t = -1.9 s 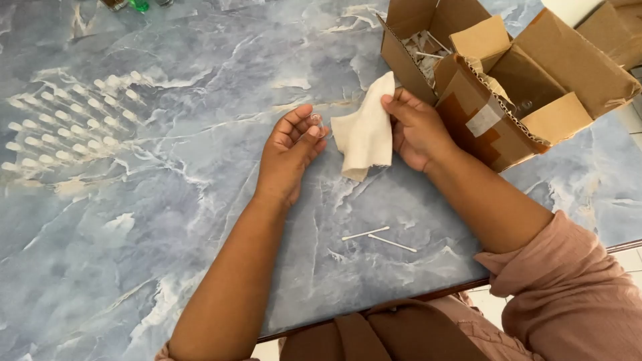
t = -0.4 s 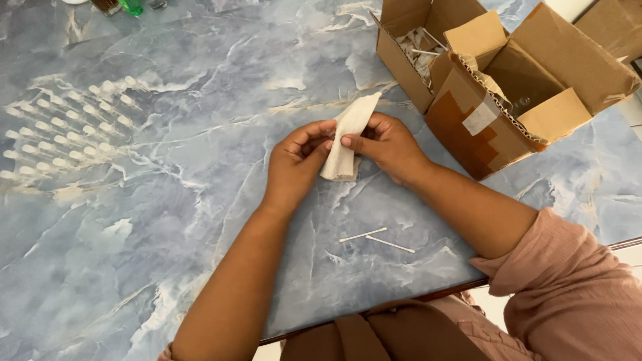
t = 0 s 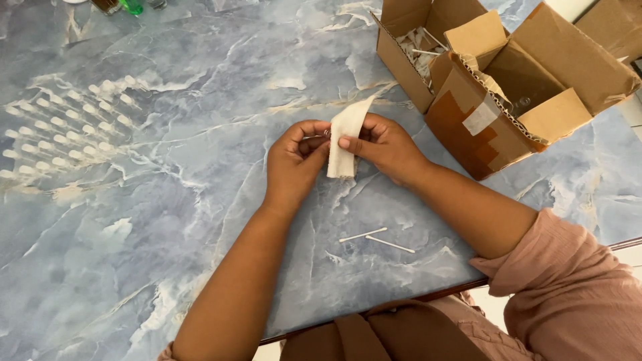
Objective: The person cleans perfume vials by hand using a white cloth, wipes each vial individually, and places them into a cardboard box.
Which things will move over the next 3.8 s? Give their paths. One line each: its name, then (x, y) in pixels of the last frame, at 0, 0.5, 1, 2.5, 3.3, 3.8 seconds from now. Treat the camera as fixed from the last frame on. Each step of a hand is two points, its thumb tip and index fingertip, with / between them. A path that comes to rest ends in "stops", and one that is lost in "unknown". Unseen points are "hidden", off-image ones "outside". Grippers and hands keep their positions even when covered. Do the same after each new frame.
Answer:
left hand: (332, 144)/(328, 124) (331, 141)/(332, 126) (333, 141)/(331, 137) (330, 139)/(326, 126) (327, 135)/(326, 125) (339, 145)/(336, 133)

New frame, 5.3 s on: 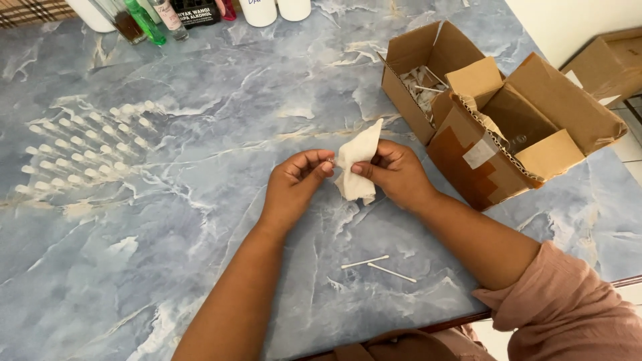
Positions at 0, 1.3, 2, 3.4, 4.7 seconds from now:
white cloth: (358, 162) (356, 167) (359, 165) (370, 168) (377, 168)
left hand: (330, 165)/(331, 153) (331, 166)/(331, 154) (333, 167)/(332, 155) (337, 168)/(339, 157) (343, 170)/(339, 158)

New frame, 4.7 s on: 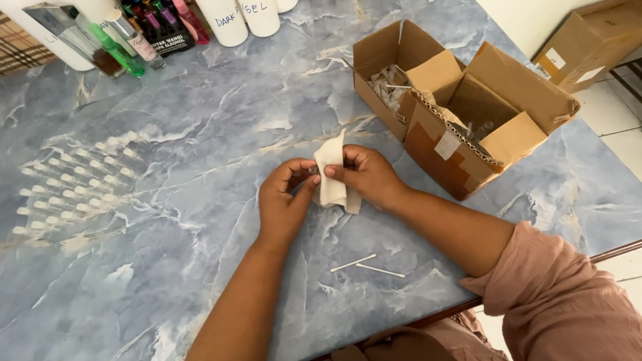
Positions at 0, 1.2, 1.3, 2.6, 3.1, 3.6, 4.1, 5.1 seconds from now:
white cloth: (333, 173) (315, 209) stops
clear glass vial: (314, 170) (307, 174) (321, 179) (311, 179) stops
white cotton swab: (353, 263) (353, 263) (329, 267) (323, 177) (321, 184) (319, 181) stops
right hand: (319, 168)/(326, 169) (346, 260)/(350, 253) (346, 255)/(347, 253) (332, 180)/(328, 171) (331, 178)/(333, 181) (332, 178)/(333, 179) (331, 177)/(330, 180) (330, 176)/(339, 182)

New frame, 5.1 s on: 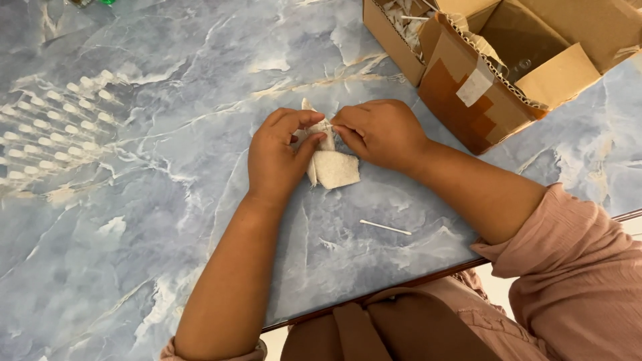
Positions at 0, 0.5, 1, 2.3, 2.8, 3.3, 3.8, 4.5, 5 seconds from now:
white cloth: (331, 158) (331, 158) (315, 134) (331, 187) stops
clear glass vial: (315, 128) (295, 111) (293, 109) (285, 105) (287, 109) hidden hidden hidden hidden
white cotton swab: (328, 125) (340, 130) (346, 229) stops
left hand: (324, 135)/(321, 119) (300, 117)/(299, 98) (301, 114)/(296, 100) (290, 114)/(284, 95) (303, 126)/(246, 71) (291, 115)/(214, 69) (368, 17)/outside (411, 19)/(399, 26) (397, 18)/(395, 26)
right hand: (338, 124)/(347, 130) (344, 130)/(345, 136) (316, 185)/(323, 170) (310, 130)/(301, 110) (311, 132)/(300, 110) (320, 119)/(305, 98) outside outside outside

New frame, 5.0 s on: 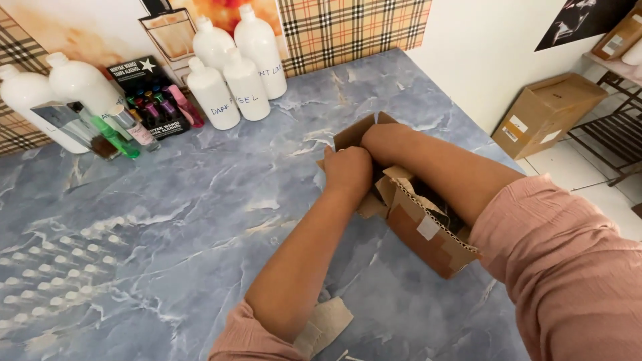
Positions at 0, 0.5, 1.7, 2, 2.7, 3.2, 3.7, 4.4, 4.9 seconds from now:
white cotton swab: outside outside outside (352, 352) (301, 281) (300, 287) (304, 293) (326, 271) (311, 314)
small white spray pump with tube: hidden hidden (281, 293) (280, 291) (284, 283) (291, 292) (293, 296) (277, 287) (256, 277)
left hand: (359, 171)/(359, 175) (355, 159)/(359, 163) (291, 297)/(285, 270) (287, 291)/(286, 269) (287, 291)/(284, 270) (297, 299)/(297, 281) (295, 301)/(298, 286) (283, 293)/(280, 274) (263, 282)/(258, 261)
right hand: (373, 151)/(366, 148) (372, 147)/(354, 135) (350, 343)/(351, 322) (360, 352)/(364, 349) (309, 280)/(303, 279) (306, 287)/(303, 288) (309, 291)/(306, 285) (320, 273)/(314, 255) (294, 327)/(292, 299)

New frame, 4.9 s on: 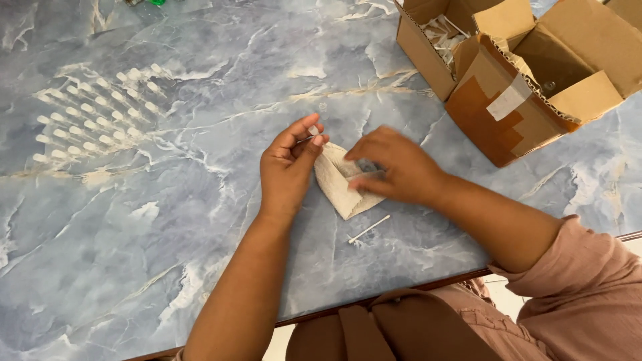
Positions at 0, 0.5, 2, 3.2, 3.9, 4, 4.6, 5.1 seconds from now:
white cloth: (344, 183) (352, 161) (349, 183) (351, 193) stops
small white spray pump with tube: (313, 132) (301, 130) (308, 132) (313, 93) (317, 96) stops
left hand: (321, 137)/(315, 117) (305, 134)/(299, 116) (310, 136)/(303, 123) (317, 97)/(314, 84) (316, 98)/(316, 86) (318, 98)/(318, 88) (326, 106)/(323, 85) (322, 104)/(309, 77)
right hand: (347, 185)/(347, 160) (354, 170)/(354, 162) (352, 181)/(351, 167) (325, 120)/(322, 107) (326, 118)/(322, 104) (325, 118)/(321, 104) (325, 111)/(319, 75) (321, 126)/(316, 93)

